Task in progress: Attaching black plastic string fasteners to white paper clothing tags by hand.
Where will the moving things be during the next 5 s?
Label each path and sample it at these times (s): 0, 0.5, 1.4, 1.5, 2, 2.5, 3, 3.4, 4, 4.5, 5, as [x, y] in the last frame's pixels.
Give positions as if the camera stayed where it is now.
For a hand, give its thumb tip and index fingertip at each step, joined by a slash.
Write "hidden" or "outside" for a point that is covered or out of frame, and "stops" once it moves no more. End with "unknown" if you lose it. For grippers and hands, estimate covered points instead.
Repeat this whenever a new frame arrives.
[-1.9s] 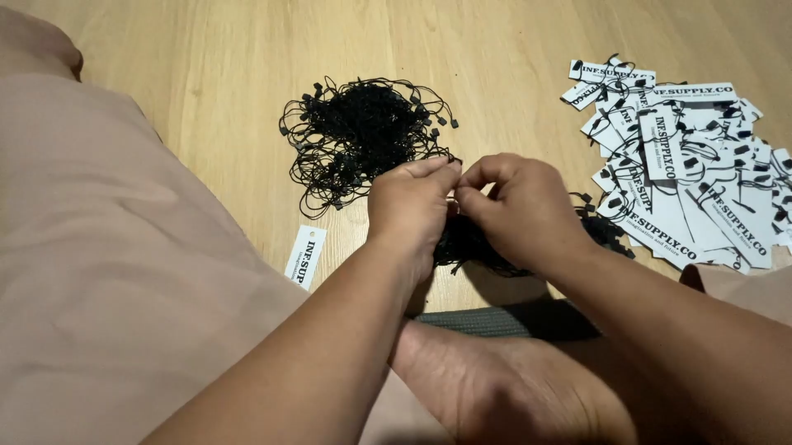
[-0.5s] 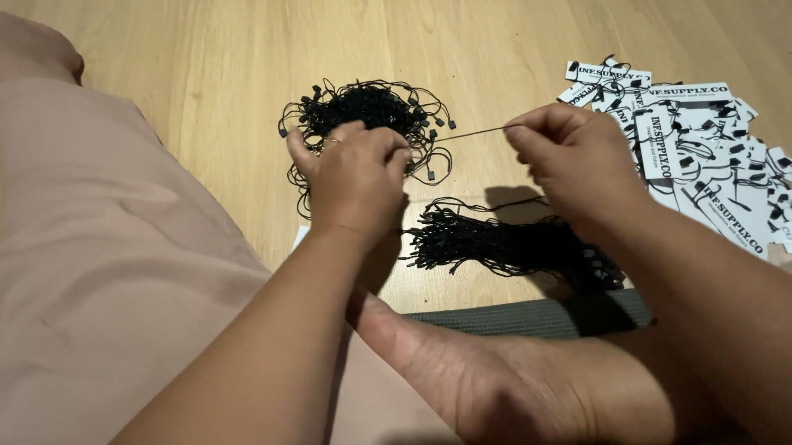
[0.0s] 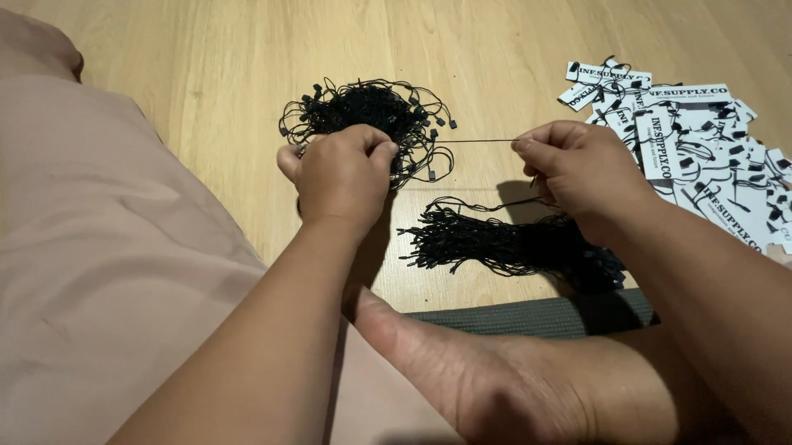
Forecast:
white printed paper tag: [307, 245] [307, 245] [307, 245] [307, 245] [307, 245] [307, 245] [307, 245] [307, 245] [307, 245] [328, 259] [328, 260]
black string fastener: [470, 141] [526, 151] [464, 147] [467, 147] [493, 189] [495, 208] [471, 194] [481, 198] [499, 162] [516, 125] [509, 156]
left hand: [385, 148]/[387, 151] [368, 156]/[353, 110] [362, 123]/[370, 127] [346, 130]/[355, 134] [414, 194]/[419, 209] [407, 219]/[401, 217] [310, 231]/[306, 222] [303, 221]/[307, 220] [341, 266]/[318, 251] [341, 252]/[310, 241] [317, 220]/[313, 216]
right hand: [526, 150]/[520, 153] [549, 134]/[541, 136] [491, 167]/[481, 173] [501, 162]/[488, 167] [568, 205]/[569, 202] [579, 221]/[576, 216] [482, 201]/[475, 188] [492, 193]/[493, 184] [521, 127]/[514, 143] [533, 127]/[533, 137] [518, 143]/[517, 148]

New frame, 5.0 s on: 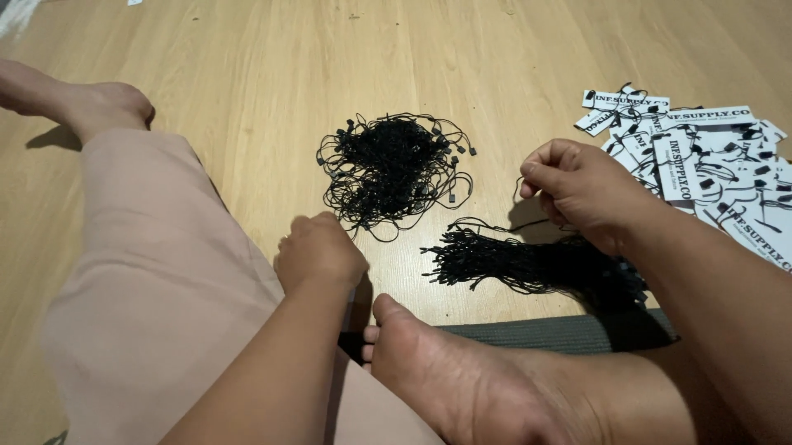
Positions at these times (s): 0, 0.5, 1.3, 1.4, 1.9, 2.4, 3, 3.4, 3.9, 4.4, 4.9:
white printed paper tag: [347, 293] [347, 294] [461, 279] [459, 271] [468, 281] [471, 274] [484, 234] [511, 215] [501, 233] [492, 212] [540, 181]
black string fastener: [519, 183] [511, 185] [492, 209] [493, 201] [495, 211] [487, 212] [480, 213] [473, 200] [470, 196] [467, 193] [474, 186]
left hand: [337, 250]/[334, 245] [336, 271]/[338, 266] [496, 223]/[499, 232] [491, 215]/[495, 226] [508, 233]/[508, 240] [507, 214]/[509, 247] [447, 193]/[460, 212] [456, 187]/[459, 209] [478, 201]/[465, 221] [422, 184]/[424, 203] [471, 161]/[469, 176]
right hand: [526, 170]/[527, 175] [520, 175]/[522, 180] [488, 199]/[492, 203] [502, 193]/[501, 196] [510, 211]/[499, 214] [518, 238]/[471, 211] [491, 220]/[488, 221] [473, 208]/[472, 211] [478, 227]/[476, 231] [471, 207]/[468, 217] [478, 198]/[476, 207]

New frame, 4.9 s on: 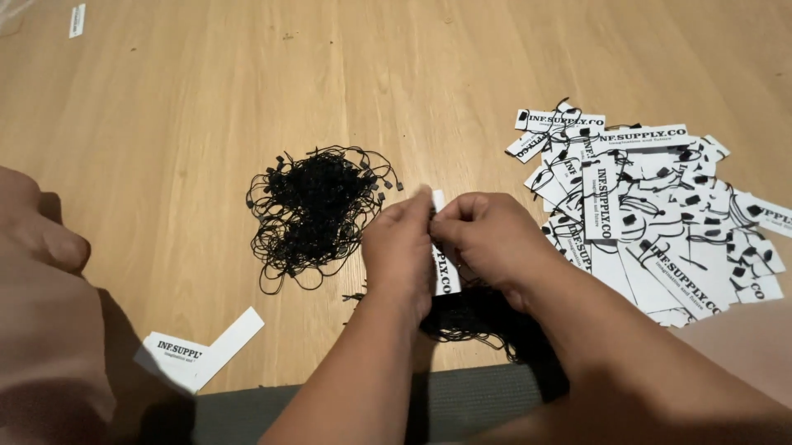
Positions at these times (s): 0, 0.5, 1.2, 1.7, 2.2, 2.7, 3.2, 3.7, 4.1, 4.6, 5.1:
white printed paper tag: [444, 253] [434, 247] [471, 280] [460, 285] [448, 291] [433, 266] [391, 283] [416, 272] [414, 275] [414, 232] [416, 276]
black string fastener: [435, 215] [441, 208] [464, 227] [446, 262] [445, 233] [443, 204] [417, 246] [425, 230] [431, 227] [441, 225] [425, 242]
left hand: [427, 192]/[431, 203] [425, 224]/[429, 210] [437, 231]/[456, 230] [430, 240]/[436, 253] [415, 237]/[424, 240] [429, 237]/[433, 232] [376, 250]/[377, 246] [419, 230]/[426, 227] [415, 223]/[418, 229] [430, 230]/[440, 246] [434, 244]/[410, 226]
right hand: [436, 229]/[436, 237] [451, 216]/[453, 224] [470, 235]/[478, 242] [442, 257]/[454, 263] [430, 262]/[426, 249] [428, 221]/[422, 230] [437, 207]/[435, 217] [416, 253]/[421, 256] [431, 237]/[430, 242] [436, 243]/[440, 249] [439, 260]/[441, 264]

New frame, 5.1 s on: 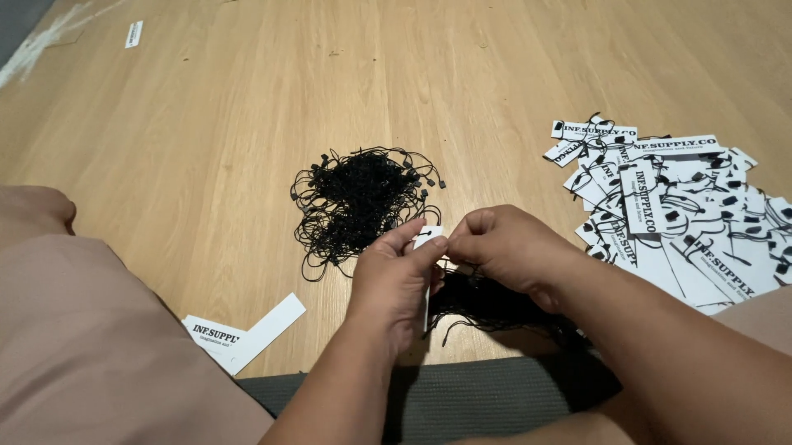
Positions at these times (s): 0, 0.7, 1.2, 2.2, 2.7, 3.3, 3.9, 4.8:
white printed paper tag: [428, 272] [415, 281] [423, 278] [425, 278] [459, 285] [456, 285] [453, 285] [478, 268]
black string fastener: [437, 240] [434, 248] [428, 234] [427, 236] [443, 226] [446, 225] [443, 235] [441, 223]
left hand: [446, 240]/[421, 227] [427, 238]/[419, 224] [425, 243]/[418, 221] [432, 247]/[417, 228] [439, 231]/[430, 225] [442, 235]/[444, 225] [445, 251]/[434, 239] [429, 224]/[436, 224]
right hand: [450, 256]/[451, 260] [436, 254]/[442, 263] [430, 247]/[435, 253] [442, 243]/[447, 254] [446, 237]/[447, 247] [447, 242]/[450, 250] [452, 241]/[455, 248] [442, 240]/[445, 232]

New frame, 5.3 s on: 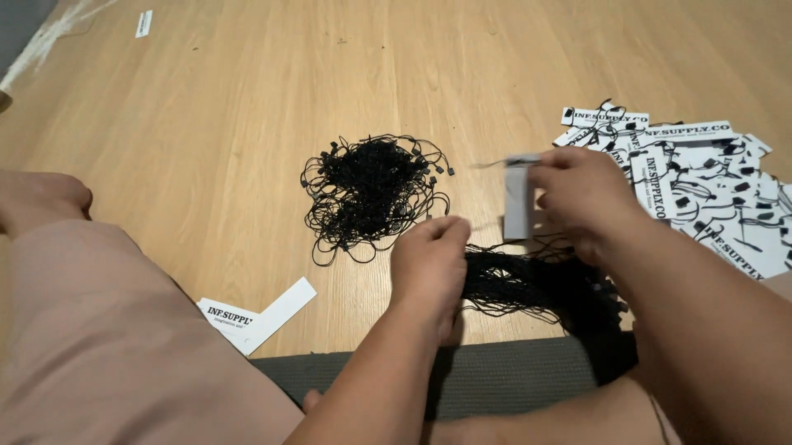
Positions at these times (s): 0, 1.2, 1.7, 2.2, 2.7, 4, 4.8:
white printed paper tag: [519, 198] [640, 169] stops
small stack of white paper tags: [254, 319] [254, 319] [254, 319] [282, 289] [311, 277] [447, 290] [443, 292]
black string fastener: hidden hidden [437, 227] [447, 222] [449, 223] [456, 204] [441, 212]
left hand: [467, 226]/[465, 225] [436, 220]/[430, 227] [384, 231]/[326, 210] [349, 271]/[293, 273] [329, 296]/[298, 295] [435, 239]/[437, 231] [436, 208]/[440, 237]
right hand: [532, 177]/[535, 166] [467, 214]/[468, 171] [456, 225]/[451, 224] [470, 224]/[463, 222] [470, 226]/[463, 224] [475, 200]/[471, 199] [447, 234]/[415, 197]

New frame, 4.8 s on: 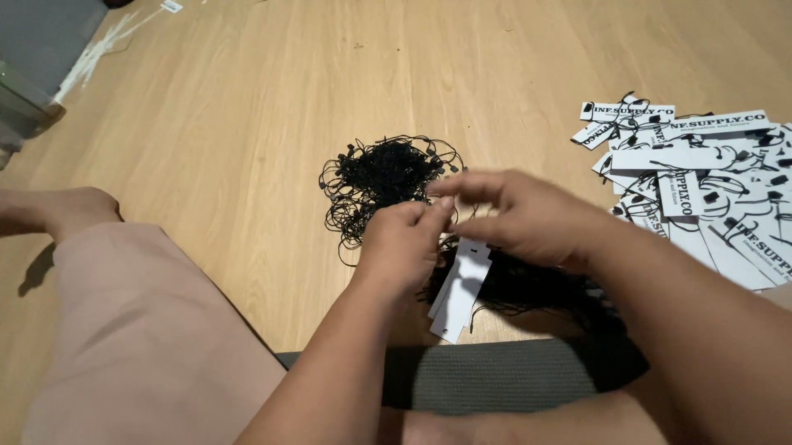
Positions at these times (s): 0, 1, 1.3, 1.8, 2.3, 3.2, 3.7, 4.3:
small stack of white paper tags: [459, 290] [459, 290] [459, 290] [459, 290] [459, 290] [459, 290] [434, 272] [433, 269]
black string fastener: [454, 213] [455, 232] [451, 213] [460, 189] [476, 174] [509, 141] [474, 199] [473, 190]
white paper tag: hidden hidden hidden hidden hidden hidden [431, 274] [399, 226]
left hand: [449, 209]/[453, 237] [436, 228]/[433, 221] [454, 204]/[456, 229] [349, 215]/[354, 227] [455, 236]/[458, 231] [425, 256]/[409, 254] [419, 267]/[409, 277] [410, 230]/[419, 242]
right hand: [460, 235]/[427, 198] [480, 191]/[474, 181] [458, 228]/[445, 211] [493, 192]/[491, 190] [447, 219]/[432, 199] [511, 135]/[522, 148] [479, 199]/[481, 200] [472, 192]/[467, 185]

